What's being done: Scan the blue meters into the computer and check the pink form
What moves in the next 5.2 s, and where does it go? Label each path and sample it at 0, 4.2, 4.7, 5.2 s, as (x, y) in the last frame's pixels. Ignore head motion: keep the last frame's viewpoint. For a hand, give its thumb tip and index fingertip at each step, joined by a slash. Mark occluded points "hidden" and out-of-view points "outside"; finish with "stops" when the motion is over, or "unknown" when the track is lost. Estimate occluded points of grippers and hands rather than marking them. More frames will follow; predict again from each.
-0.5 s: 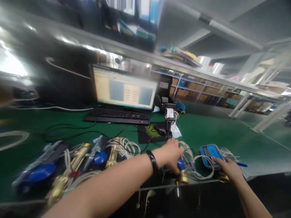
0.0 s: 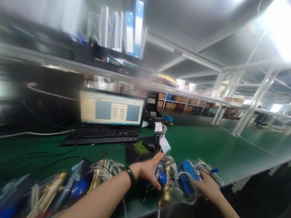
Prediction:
blue meter with brass pipe and white cable: (163, 174) hidden hidden (66, 184)
blue meter with brass pipe and white cable: (191, 175) hidden hidden (68, 209)
pink paper form: hidden (212, 72) (188, 105) (109, 212)
right hand: (193, 177)/(197, 179) (215, 69)/(215, 69) unknown

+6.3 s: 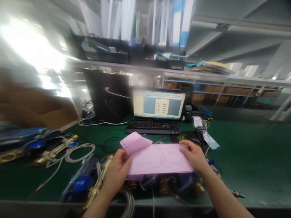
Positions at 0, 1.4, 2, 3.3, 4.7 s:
pink paper form: (157, 159) (151, 165) stops
left hand: (132, 157)/(128, 156) (130, 166)/(133, 156) (129, 167)/(133, 156) (129, 166)/(132, 156) (131, 165)/(132, 156)

